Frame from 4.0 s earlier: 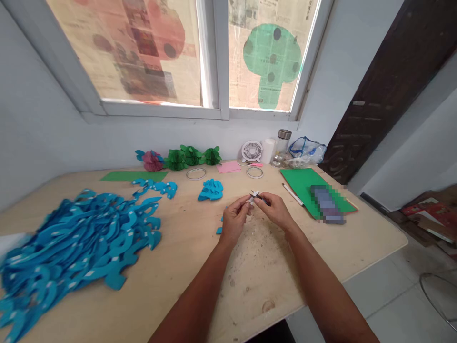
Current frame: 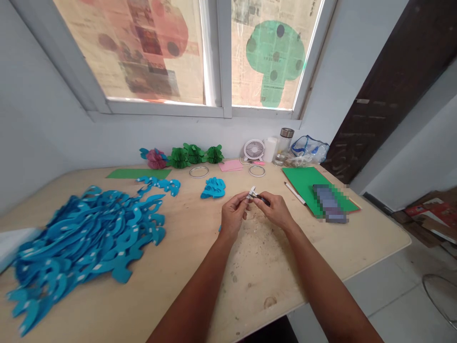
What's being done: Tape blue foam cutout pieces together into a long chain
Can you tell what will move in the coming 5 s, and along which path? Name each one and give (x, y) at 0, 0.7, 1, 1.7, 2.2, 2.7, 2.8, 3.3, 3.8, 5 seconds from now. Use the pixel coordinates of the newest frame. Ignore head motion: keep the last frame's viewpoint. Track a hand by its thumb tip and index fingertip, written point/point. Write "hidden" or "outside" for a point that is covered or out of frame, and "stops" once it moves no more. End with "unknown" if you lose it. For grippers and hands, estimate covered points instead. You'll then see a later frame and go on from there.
small scissors with blue-grey handles: (261, 198) (261, 197) (263, 197) (262, 198) (262, 198) (262, 198) (262, 197) (269, 191) (269, 192) (248, 205)
left hand: (251, 200)/(250, 192) (251, 201)/(250, 194) (252, 201)/(250, 194) (253, 202)/(253, 195) (255, 203)/(255, 196) (255, 203)/(256, 196) (255, 202)/(256, 196) (257, 205)/(255, 192) (262, 201)/(262, 193) (241, 207)/(242, 205)
right hand: (254, 201)/(256, 205) (256, 199)/(260, 206) (255, 199)/(259, 203) (254, 200)/(257, 202) (254, 201)/(256, 201) (254, 201)/(257, 202) (254, 201)/(258, 203) (261, 193)/(264, 197) (262, 193)/(266, 197) (246, 210)/(249, 207)

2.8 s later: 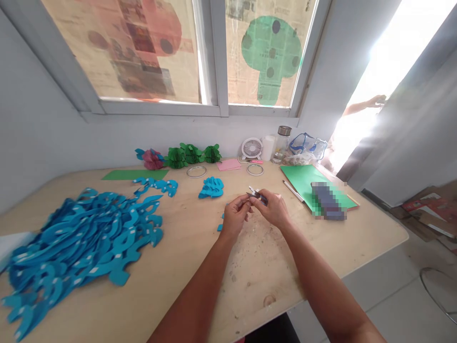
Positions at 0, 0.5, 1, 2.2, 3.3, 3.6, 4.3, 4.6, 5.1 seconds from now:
small scissors with blue-grey handles: (260, 196) (267, 190) (267, 191) (246, 204) (246, 205) (244, 207) (243, 210) stops
left hand: (253, 202)/(254, 195) (255, 204)/(252, 191) (260, 200)/(260, 192) (239, 206)/(240, 204) (232, 203)/(233, 201) (232, 202)/(227, 194) (226, 203)/(219, 194) (233, 207)/(228, 189) (232, 209)/(233, 188)
right hand: (252, 200)/(256, 202) (259, 192)/(262, 196) (260, 192)/(264, 196) (244, 209)/(248, 207) (243, 210)/(247, 206) (242, 213)/(245, 208) (241, 216)/(244, 212) stops

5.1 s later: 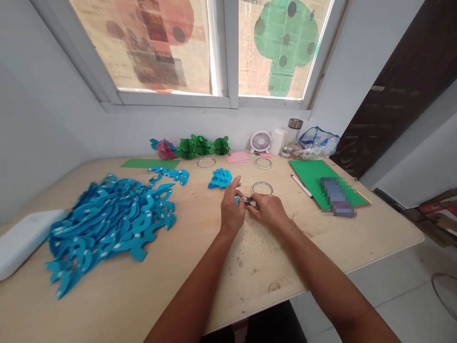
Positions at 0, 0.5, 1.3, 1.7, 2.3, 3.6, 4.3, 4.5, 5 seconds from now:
left hand: (240, 200)/(241, 178) (239, 199)/(237, 176) (241, 202)/(249, 179) (242, 201)/(249, 180) (241, 200)/(247, 180) (243, 201)/(246, 179) (242, 202)/(244, 179) (242, 202)/(241, 178) (240, 201)/(231, 178)

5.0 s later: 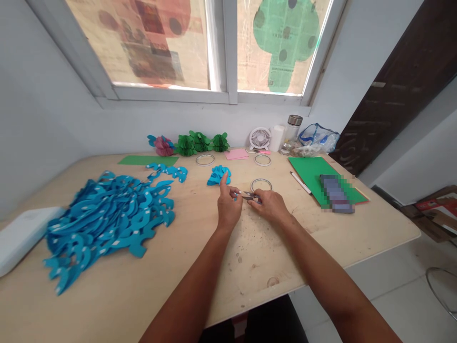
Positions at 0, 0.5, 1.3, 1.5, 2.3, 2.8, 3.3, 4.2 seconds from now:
small scissors with blue-grey handles: (252, 197) (272, 188) (273, 189) (274, 190) (273, 189) (274, 190) (273, 189) (275, 195)
left hand: (239, 197)/(230, 175) (233, 193)/(218, 178) (227, 194)/(215, 181) (226, 191)/(215, 181) (222, 198)/(219, 187) (219, 197)/(218, 187) (219, 197)/(217, 187) (227, 200)/(225, 188)
right hand: (251, 201)/(254, 200) (269, 192)/(273, 189) (274, 192)/(277, 190) (273, 191)/(276, 191) (273, 191)/(276, 191) (273, 191)/(276, 190) (273, 192)/(276, 190) (245, 201)/(241, 197)

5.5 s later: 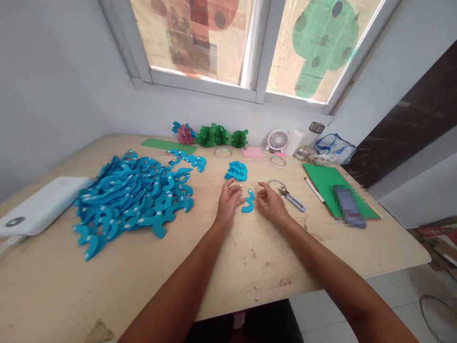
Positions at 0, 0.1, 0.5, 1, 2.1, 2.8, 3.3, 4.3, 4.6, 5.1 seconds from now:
curved blue foam cutout: (249, 202) (249, 202) (249, 202) (248, 200) (242, 189) stops
left hand: (241, 190)/(235, 179) (241, 190)/(234, 178) (244, 191)/(235, 178) (241, 194)/(231, 177) (237, 189)/(240, 190) (239, 190)/(244, 194) (240, 190)/(244, 194) (239, 190)/(243, 194) (239, 190)/(244, 194) (240, 186)/(243, 189)
right hand: (259, 200)/(257, 185) (256, 200)/(254, 184) (253, 198)/(252, 182) (251, 195)/(256, 179) (248, 192)/(247, 193) (249, 194)/(247, 195) (249, 195)/(247, 195) (248, 195)/(247, 195) (248, 196)/(247, 197) (253, 191)/(250, 193)

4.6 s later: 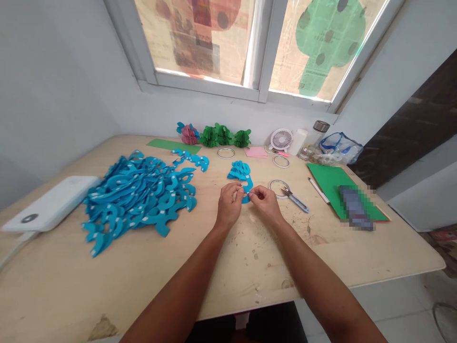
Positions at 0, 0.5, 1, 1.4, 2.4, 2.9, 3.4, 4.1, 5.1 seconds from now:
curved blue foam cutout: (247, 191) (244, 191) (245, 193) (243, 191) (249, 187) (248, 185) (246, 185) (242, 183) (241, 182)
left hand: (241, 190)/(246, 194) (241, 186)/(245, 188) (241, 190)/(244, 189) (240, 188)/(241, 187) (247, 191)/(247, 191) (247, 191)/(246, 188) (246, 190)/(246, 188) (243, 188)/(242, 187) (240, 188)/(240, 186)
right hand: (250, 196)/(249, 197) (255, 191)/(252, 193) (251, 194)/(246, 191) (254, 191)/(252, 193) (253, 190)/(251, 190) (251, 191)/(247, 188) (250, 191)/(244, 187) (246, 195)/(241, 185) (249, 199)/(239, 185)

